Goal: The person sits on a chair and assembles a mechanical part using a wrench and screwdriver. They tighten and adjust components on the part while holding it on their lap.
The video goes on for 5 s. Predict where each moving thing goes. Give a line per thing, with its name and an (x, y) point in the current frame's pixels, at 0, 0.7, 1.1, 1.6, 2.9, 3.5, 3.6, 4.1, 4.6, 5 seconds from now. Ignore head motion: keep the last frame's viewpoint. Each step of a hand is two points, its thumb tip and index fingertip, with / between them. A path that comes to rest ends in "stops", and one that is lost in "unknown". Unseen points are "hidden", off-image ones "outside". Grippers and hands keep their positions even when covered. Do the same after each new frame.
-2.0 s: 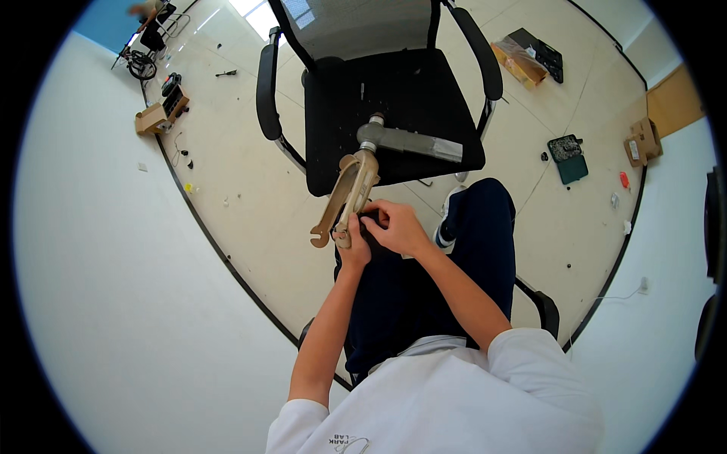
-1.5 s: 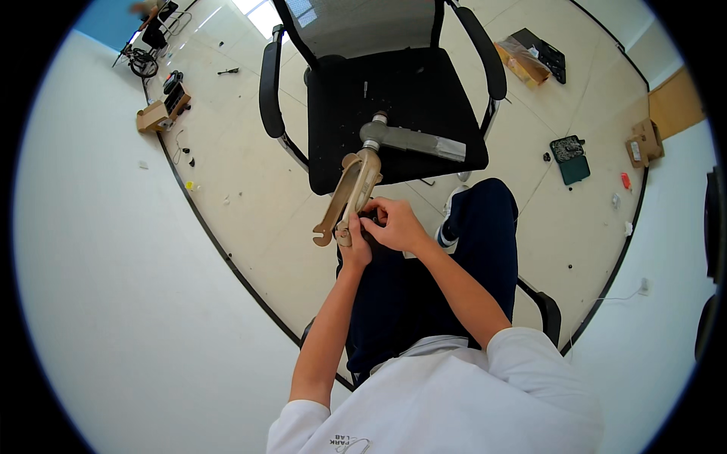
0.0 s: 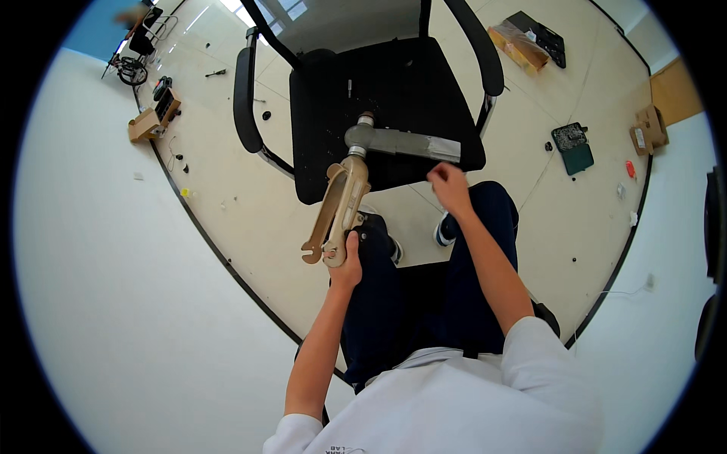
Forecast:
gold bicycle fork with grey frame tube: (352, 173) (350, 212) (341, 231) (358, 167) stops
large black hex key: hidden hidden hidden (398, 221) (389, 182) (384, 182) stops
left hand: (355, 232)/(354, 223) (362, 270)/(348, 256) (351, 275)/(345, 262) (362, 230)/(362, 220) (348, 224)/(352, 213) (373, 233)/(369, 222) stops
right hand: (428, 173)/(428, 175) (415, 205)/(418, 190) (418, 210)/(422, 196) (406, 223)/(412, 222) (404, 188)/(402, 196) (384, 182)/(386, 189) (383, 183)/(385, 189) (378, 189)/(382, 191) (382, 186)/(385, 190) (380, 197)/(384, 195)

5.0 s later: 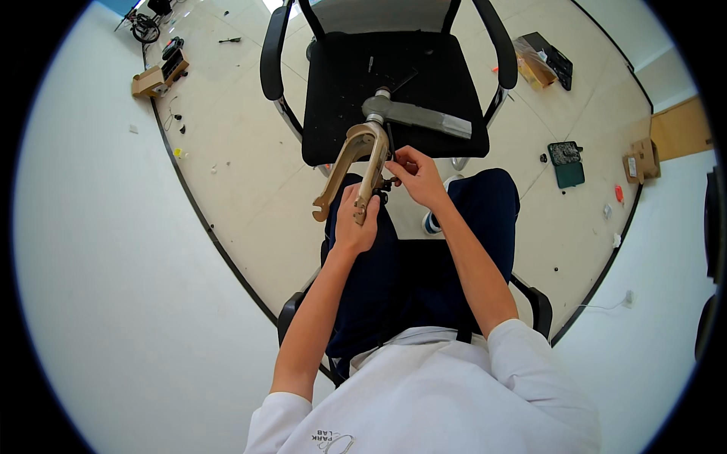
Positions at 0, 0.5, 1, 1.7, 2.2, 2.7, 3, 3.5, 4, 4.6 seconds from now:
large black hex key: (393, 151) (405, 175) (399, 157) (377, 174) (393, 154) (394, 151) (395, 152) (397, 207) (403, 207) (418, 170)
right hand: (387, 165)/(391, 165) (394, 185)/(394, 181) (393, 180)/(394, 181) (388, 176)/(385, 174) (390, 174)/(392, 171) (386, 151)/(392, 149) (380, 108)/(381, 126) (380, 250)/(391, 247) (393, 252)/(402, 247) (419, 124)/(441, 141)

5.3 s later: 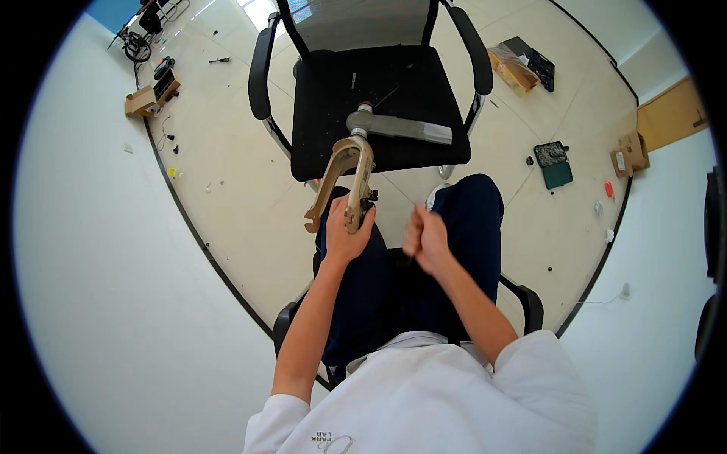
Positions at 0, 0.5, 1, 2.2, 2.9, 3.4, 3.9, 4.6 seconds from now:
large black hex key: (416, 236) (385, 169) (387, 168) (392, 172) (385, 170) (370, 182) (404, 185) (395, 178)
right hand: (417, 202)/(422, 226) (381, 133)/(383, 154) (378, 133)/(383, 154) (390, 135)/(402, 157) (379, 139)/(388, 156) (347, 166)/(359, 185) (390, 160)/(402, 180) (395, 145)/(405, 163)

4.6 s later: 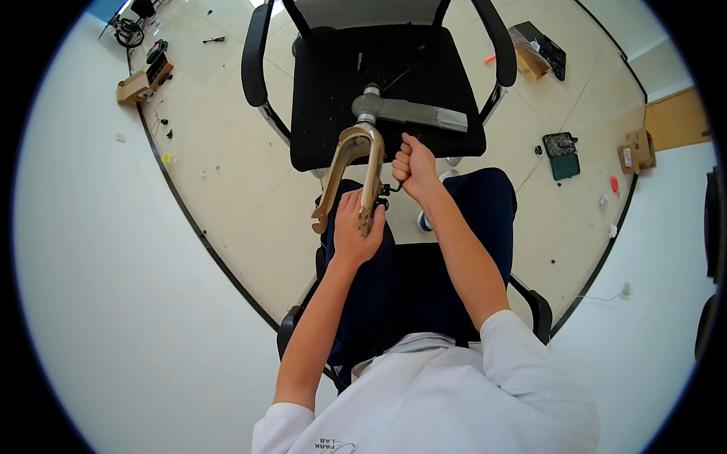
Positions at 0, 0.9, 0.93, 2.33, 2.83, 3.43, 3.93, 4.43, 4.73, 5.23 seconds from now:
large black hex key: (404, 169) (387, 166) (385, 169) (395, 210) (401, 210) (407, 163) (385, 188) (397, 209) (396, 169) (406, 200)
right hand: (404, 133)/(415, 153) (373, 135)/(380, 161) (370, 138)/(379, 164) (379, 244)/(399, 208) (399, 225)/(395, 218) (410, 150)/(403, 140) (378, 192)/(366, 182) (394, 243)/(389, 236) (392, 155)/(389, 142) (409, 198)/(406, 211)

